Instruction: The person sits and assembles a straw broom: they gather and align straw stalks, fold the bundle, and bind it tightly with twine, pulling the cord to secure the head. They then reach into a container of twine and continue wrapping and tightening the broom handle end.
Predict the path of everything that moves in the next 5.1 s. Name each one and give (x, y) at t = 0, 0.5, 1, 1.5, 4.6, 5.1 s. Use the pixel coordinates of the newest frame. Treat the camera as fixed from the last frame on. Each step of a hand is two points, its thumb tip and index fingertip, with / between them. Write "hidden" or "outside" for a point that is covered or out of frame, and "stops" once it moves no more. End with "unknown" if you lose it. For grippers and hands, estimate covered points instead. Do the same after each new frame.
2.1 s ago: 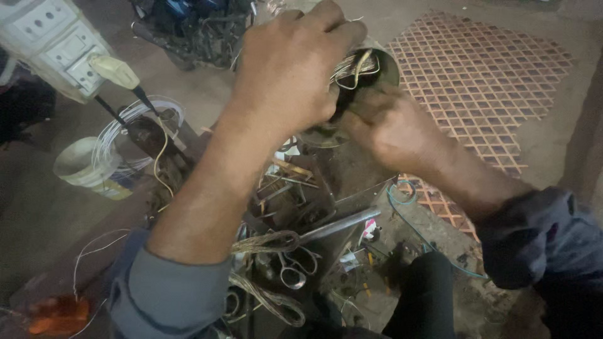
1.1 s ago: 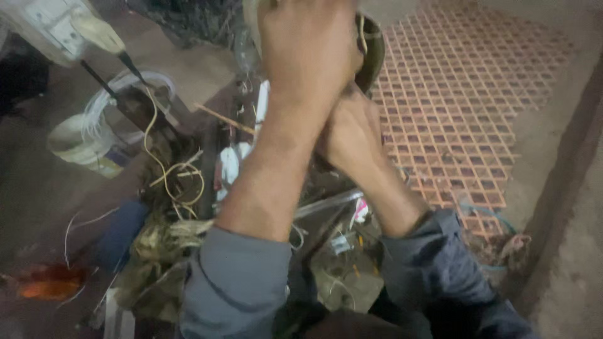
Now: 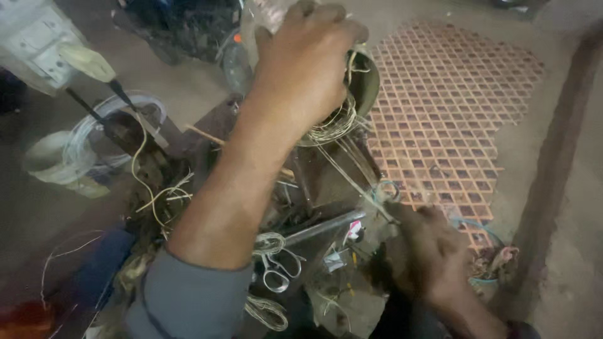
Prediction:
bundle of pale golden wire strands: (337, 127) (365, 191) (328, 122) (376, 247) (408, 278) (463, 275)
left hand: (333, 66)/(360, 32) (355, 126)/(364, 46) (425, 303)/(429, 246) (343, 255)/(362, 243) (334, 157)/(314, 134) (459, 265)/(442, 255)
right hand: (398, 232)/(396, 206) (421, 269)/(419, 249) (489, 301)/(473, 276) (396, 250)/(385, 223) (453, 323)/(449, 309) (495, 330)/(494, 322)

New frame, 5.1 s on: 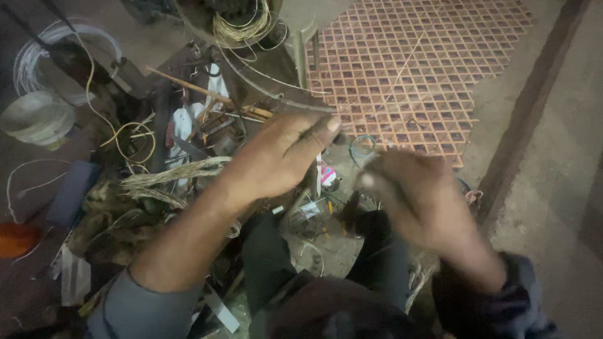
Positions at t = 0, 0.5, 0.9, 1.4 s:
bundle of pale golden wire strands: (347, 141) (320, 136) (313, 151) (276, 147)
left hand: (331, 122)/(339, 134) (307, 133)/(303, 166) (288, 156)/(291, 160) (265, 158)/(265, 153)
right hand: (372, 185)/(372, 178) (308, 137)/(324, 108) (316, 166)/(310, 159) (295, 159)/(287, 150)

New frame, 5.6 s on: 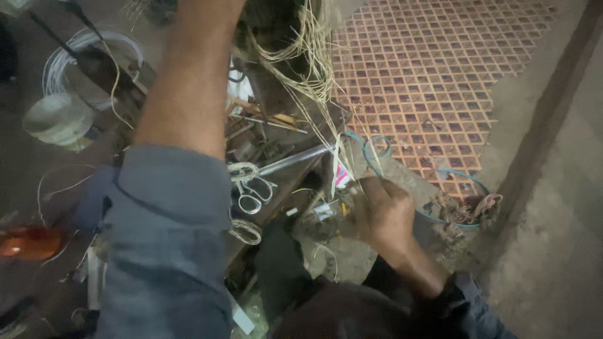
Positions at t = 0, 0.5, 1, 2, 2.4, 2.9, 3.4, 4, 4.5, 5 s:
bundle of pale golden wire strands: (337, 151) (373, 196) (442, 219) (447, 151) (399, 174) (377, 148) (367, 138) (317, 202) (316, 203) (315, 220)
right hand: (352, 202)/(356, 191) (403, 236)/(401, 231) (504, 263)/(498, 255) (463, 158)/(463, 160) (410, 196)/(434, 182) (442, 132)/(452, 124) (377, 146)/(355, 118) (305, 130)/(315, 69) (278, 114)/(295, 32) (353, 37)/(356, 32)

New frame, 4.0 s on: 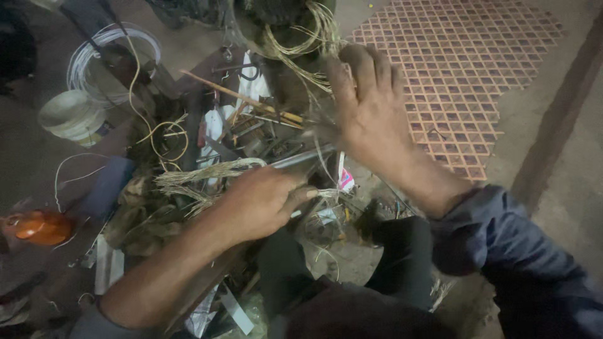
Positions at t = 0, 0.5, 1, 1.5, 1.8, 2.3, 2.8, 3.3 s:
bundle of pale golden wire strands: (325, 194) (324, 195) (322, 212) (318, 216) (318, 215) (325, 209) (299, 189) (304, 191)
left hand: (312, 197)/(296, 195) (315, 200)/(300, 198) (320, 211)/(307, 206) (310, 211)/(298, 206) (311, 211)/(300, 204) (316, 214)/(305, 208) (290, 194)/(281, 190) (287, 197)/(273, 192)
right hand: (318, 123)/(331, 62) (293, 106)/(314, 27) (368, 35)/(371, 31) (524, 5)/(516, 3) (575, 1)/(552, 15) (287, 98)/(283, 17) (282, 55)/(283, 33) (300, 86)/(304, 69)

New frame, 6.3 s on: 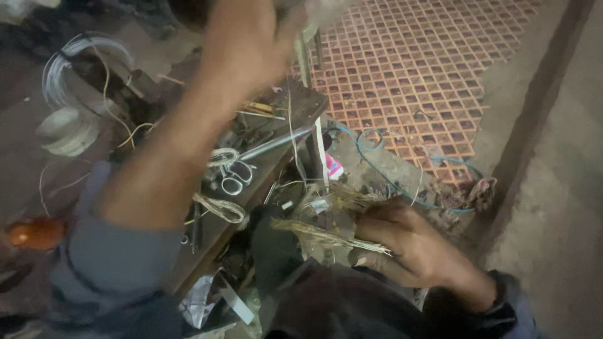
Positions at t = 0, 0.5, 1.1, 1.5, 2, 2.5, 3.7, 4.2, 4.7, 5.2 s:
bundle of pale golden wire strands: (344, 237) (343, 175) (321, 153) (322, 159) (320, 160) (316, 180) (314, 192) (298, 192) (291, 195) (292, 141)
left hand: (314, 33)/(298, 45) (328, 152)/(330, 161) (308, 149)/(309, 168) (307, 157)/(310, 167) (307, 157)/(310, 163) (308, 183)/(304, 180) (289, 197)/(291, 192) (275, 194)/(273, 194) (262, 194)/(261, 195) (254, 152)/(239, 134)
right hand: (360, 257)/(353, 227) (339, 182)/(340, 174) (310, 174)/(324, 128) (315, 175)/(306, 149) (333, 154)/(317, 142) (325, 190)/(317, 166) (312, 209)/(310, 191) (304, 204)/(306, 193) (304, 209)/(307, 194) (311, 196)/(309, 188)

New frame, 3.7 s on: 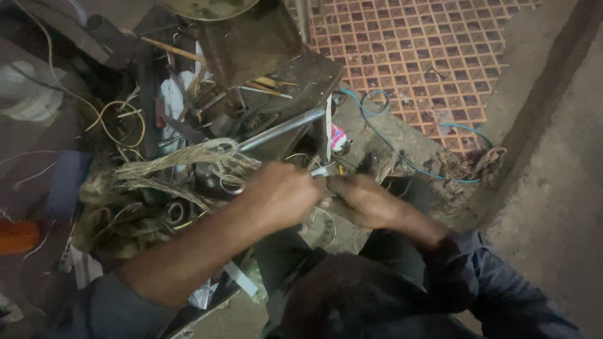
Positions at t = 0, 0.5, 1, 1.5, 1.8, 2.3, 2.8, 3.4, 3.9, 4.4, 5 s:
bundle of pale golden wire strands: (330, 192) (310, 189) (303, 196) (301, 127) (304, 122) (269, 145) (290, 166) (304, 158) stops
left hand: (302, 201)/(304, 194) (285, 197)/(281, 195) (271, 199)/(269, 200) (267, 171)/(247, 151) (285, 185)/(264, 151) (283, 161)/(280, 147) (274, 167)/(267, 154) (280, 165)/(276, 166) (273, 169)/(271, 167) (269, 171)/(263, 169) (260, 165)/(254, 150)
right hand: (327, 210)/(323, 189) (315, 200)/(317, 187) (317, 208)/(319, 191) (325, 193)/(322, 184) (323, 193)/(321, 194) (310, 199)/(306, 197) (318, 191)/(312, 197) (318, 189)/(314, 189) (317, 183)/(311, 182) (314, 186)/(312, 193) (320, 186)/(318, 193)

